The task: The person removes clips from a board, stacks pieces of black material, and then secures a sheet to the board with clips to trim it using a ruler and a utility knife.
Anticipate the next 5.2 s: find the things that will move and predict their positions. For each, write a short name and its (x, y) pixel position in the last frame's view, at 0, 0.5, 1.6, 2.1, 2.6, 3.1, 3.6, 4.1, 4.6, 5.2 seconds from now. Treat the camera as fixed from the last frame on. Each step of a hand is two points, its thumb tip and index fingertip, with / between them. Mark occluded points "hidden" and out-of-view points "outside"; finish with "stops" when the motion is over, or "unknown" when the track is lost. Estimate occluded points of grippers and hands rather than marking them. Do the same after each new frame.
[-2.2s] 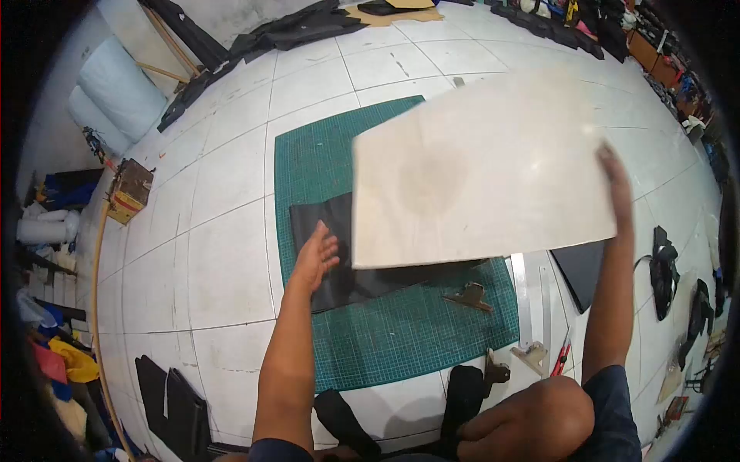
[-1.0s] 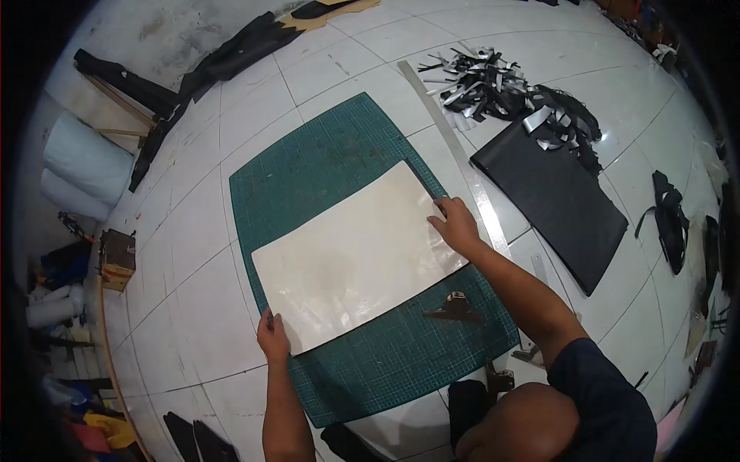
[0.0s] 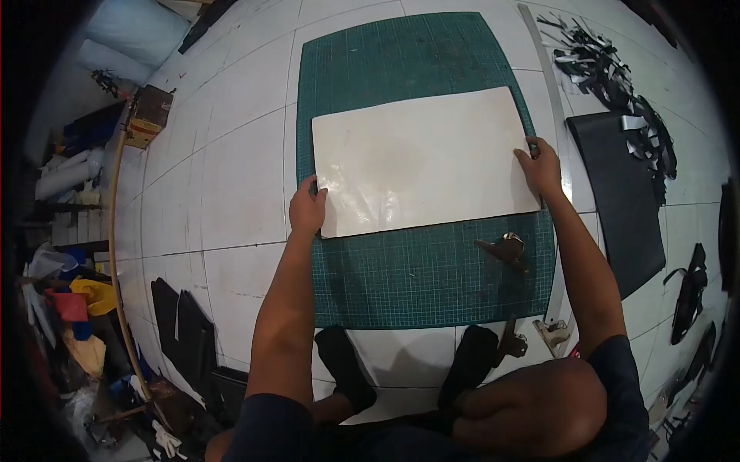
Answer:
cream template board: (422, 162) (430, 164) (427, 161) (425, 163) (436, 165) (439, 161) (433, 161) (431, 161) (427, 163) (425, 161)
large metal bulldog clip: (506, 251) (506, 251) (506, 251) (506, 251) (506, 251) (506, 251) (497, 256) (458, 261) (456, 216) (455, 219)
left hand: (325, 192)/(313, 178) (322, 192)/(313, 179) (337, 240)/(323, 206) (338, 238)/(325, 206) (351, 240)/(335, 203) (408, 232)/(422, 202) (408, 224)/(419, 206) (407, 230)/(418, 206) (407, 230)/(418, 209) (412, 212)/(413, 190)
right hand: (517, 153)/(529, 144) (533, 149)/(542, 143) (531, 215)/(534, 189) (534, 215)/(536, 191) (537, 216)/(538, 192) (535, 229)/(543, 199) (507, 258)/(514, 251) (476, 265)/(471, 272) (464, 229)/(456, 234) (506, 349)/(530, 342)

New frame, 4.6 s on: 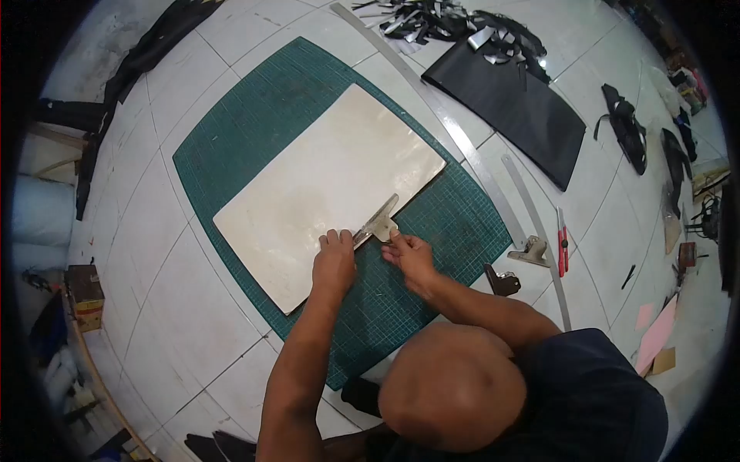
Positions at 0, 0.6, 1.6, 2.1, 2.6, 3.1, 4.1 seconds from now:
cream template board: (327, 196) (324, 196) (323, 195) (311, 200) (309, 196) (314, 185) (324, 192)
large metal bulldog clip: (502, 282) (503, 287) (333, 98) (268, 120) (297, 135) (276, 159) (292, 147)
left hand: (348, 262)/(344, 239) (340, 245)/(329, 228) (288, 180)/(273, 162) (285, 169)/(269, 164) (285, 163)/(260, 157) (287, 163)/(258, 152) (270, 264)/(247, 268)
right hand: (392, 229)/(389, 237) (500, 293)/(516, 272) (328, 63)/(328, 82) (261, 87)/(272, 98) (271, 120)/(280, 123) (263, 143)/(271, 136) (545, 243)/(553, 241)

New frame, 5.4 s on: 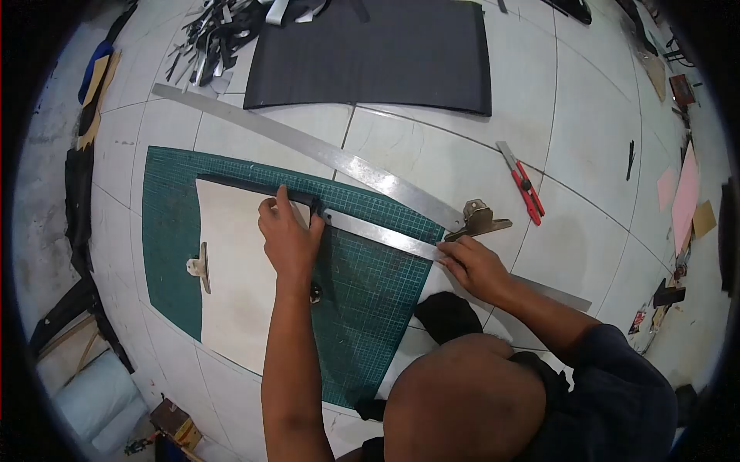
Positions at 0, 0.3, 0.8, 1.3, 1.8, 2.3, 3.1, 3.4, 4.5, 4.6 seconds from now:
cream template board: (249, 275) (245, 276) (246, 278) (243, 281) (249, 296) (254, 301) (246, 294) (243, 293) (229, 288) (228, 289)
folded black material: (257, 187) (259, 186) (260, 188) (271, 198) (263, 209) (261, 214) (256, 208) stops
shorter steel ruler: (451, 258) (448, 258) (445, 256) (445, 255) (443, 255) (437, 255) (366, 220) (360, 220) (319, 202) (316, 203)
left hand: (314, 218)/(282, 188) (314, 217)/(288, 188) (312, 219)/(288, 191) (302, 225)/(279, 209) (280, 239)/(256, 230) (276, 247)/(252, 232) (288, 219)/(239, 206) (287, 224)/(239, 206) (291, 217)/(239, 206) (290, 217)/(239, 206)
right hand: (444, 263)/(442, 248) (440, 261)/(437, 246) (436, 260)/(433, 246) (439, 262)/(436, 246) (436, 259)/(434, 245) (428, 258)/(425, 242) (400, 242)/(401, 215) (413, 242)/(412, 224) (337, 212)/(341, 201) (336, 210)/(342, 202)

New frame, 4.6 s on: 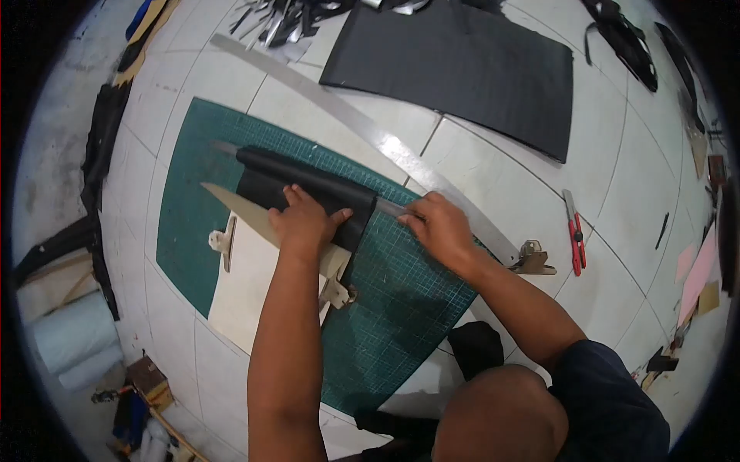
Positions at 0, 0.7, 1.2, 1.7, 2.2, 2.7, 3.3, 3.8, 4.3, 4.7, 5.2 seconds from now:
cream template board: (261, 275) (261, 261) (267, 256) (257, 260) (262, 259) (274, 259) (277, 264) (268, 259) (264, 253) (260, 250) (254, 256)
folded black material: (306, 193) (305, 187) (306, 185) (307, 188) (307, 188) (311, 190) (311, 190) (310, 191) (308, 186) (300, 183) (290, 179)
red utility knife: (575, 234) (575, 234) (575, 230) (468, 195) (452, 211) (437, 203) (436, 198) (423, 194) (404, 183) (350, 157) (293, 139)
right hand: (405, 219)/(412, 212) (439, 199)/(450, 199) (568, 226)/(581, 223) (463, 202)/(477, 182) (457, 203)/(441, 193) (452, 212)/(443, 195) (450, 201)/(425, 188) (436, 196)/(406, 182) (412, 183)/(390, 171) (358, 160)/(337, 148) (299, 142)/(286, 134)

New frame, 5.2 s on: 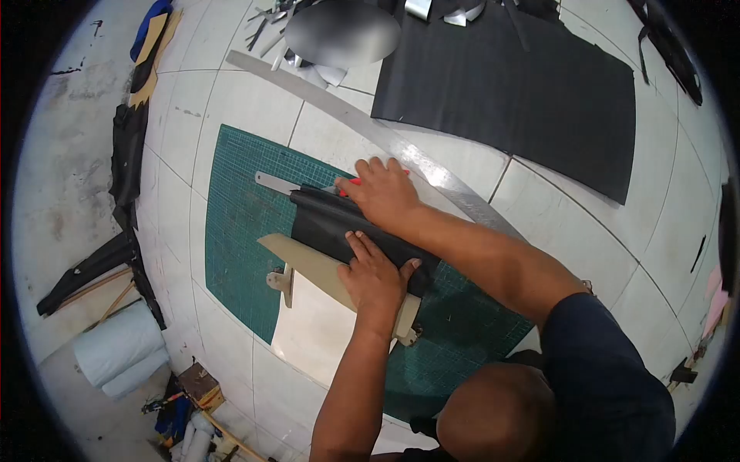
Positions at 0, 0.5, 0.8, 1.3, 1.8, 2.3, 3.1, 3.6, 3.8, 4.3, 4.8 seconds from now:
cream template board: (326, 314) (330, 314) (330, 314) (329, 319) (346, 321) (349, 329) (342, 337) (332, 314) (332, 308) (331, 303) (329, 300)
folded black material: (353, 231) (363, 241) (360, 245) (362, 256) (401, 265) (418, 272) (417, 280) (383, 253) (378, 248) (364, 236) (367, 233)
shorter steel ruler: (276, 184) (276, 184) (453, 252) (413, 177) (550, 290) (545, 315) (497, 291) (447, 249) (450, 252) stops
red utility knife: (350, 185) (441, 187) (477, 259) (527, 240) (626, 357) (621, 362) (578, 337) (477, 257) (478, 252) (478, 253) (502, 255)
left hand: (416, 262)/(356, 235) (416, 264)/(356, 237) (415, 264)/(354, 235) (420, 267)/(378, 249) (446, 264)/(415, 251) (443, 271)/(412, 261) (438, 273)/(399, 268) (410, 260)/(370, 232) (416, 255)/(369, 227) stops
right hand: (358, 190)/(342, 180) (426, 209)/(445, 190) (479, 275)/(497, 255) (526, 252)/(538, 238) (615, 356)/(627, 355) (612, 365)/(624, 362) (574, 342)/(585, 334) (482, 265)/(492, 253) (481, 259)/(491, 251) (482, 257)/(494, 250) (514, 266)/(507, 239)

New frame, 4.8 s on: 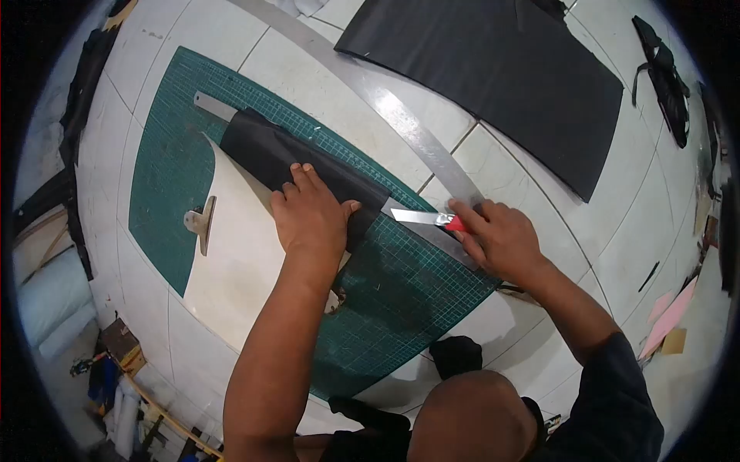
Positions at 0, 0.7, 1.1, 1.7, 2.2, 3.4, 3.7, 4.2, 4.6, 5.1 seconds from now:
cream template board: (245, 248) (247, 251) (245, 251) (240, 252) (269, 249) (269, 249) (269, 249) (279, 246) (279, 250) (243, 253)
folded black material: (298, 164) (296, 157) (280, 153) (278, 159) (295, 173) (295, 173) (295, 173) (326, 168) (319, 170) (158, 170)
large metal bulldog clip: (333, 301) (333, 301) (333, 301) (333, 301) (333, 301) (333, 301) (333, 301) (333, 301) (333, 301) (233, 185)
large metal bulldog clip: (200, 223) (200, 223) (200, 223) (200, 223) (200, 223) (200, 223) (200, 223) (200, 254) (201, 274) (203, 294)
shorter steel ruler: (393, 211) (393, 211) (393, 211) (393, 211) (335, 161) (460, 69) (495, 52) (476, 81) (482, 96) (467, 101)
red utility knife: (451, 222) (418, 200) (345, 150) (366, 98) (466, 201) (560, 269) (566, 269) (557, 279) (560, 281) (570, 301)
black offcut strip: hidden hidden hidden hidden hidden (227, 16) (157, 63) stops
left hand: (351, 205)/(304, 166) (351, 206)/(304, 168) (351, 205)/(305, 167) (350, 203)/(305, 167) (260, 198)/(256, 174) (226, 11)/(199, 18) (262, 143)/(268, 92) (294, 188)/(312, 144) (293, 175)/(297, 155) (169, 195)/(160, 193)
right hand: (464, 237)/(459, 205) (426, 212)/(422, 179) (353, 161)/(349, 129) (337, 112)/(372, 101) (449, 222)/(476, 206) (530, 261)/(551, 263) (537, 261)/(556, 263) (530, 270)/(549, 270) (532, 272)/(551, 272) (539, 292)/(561, 291)

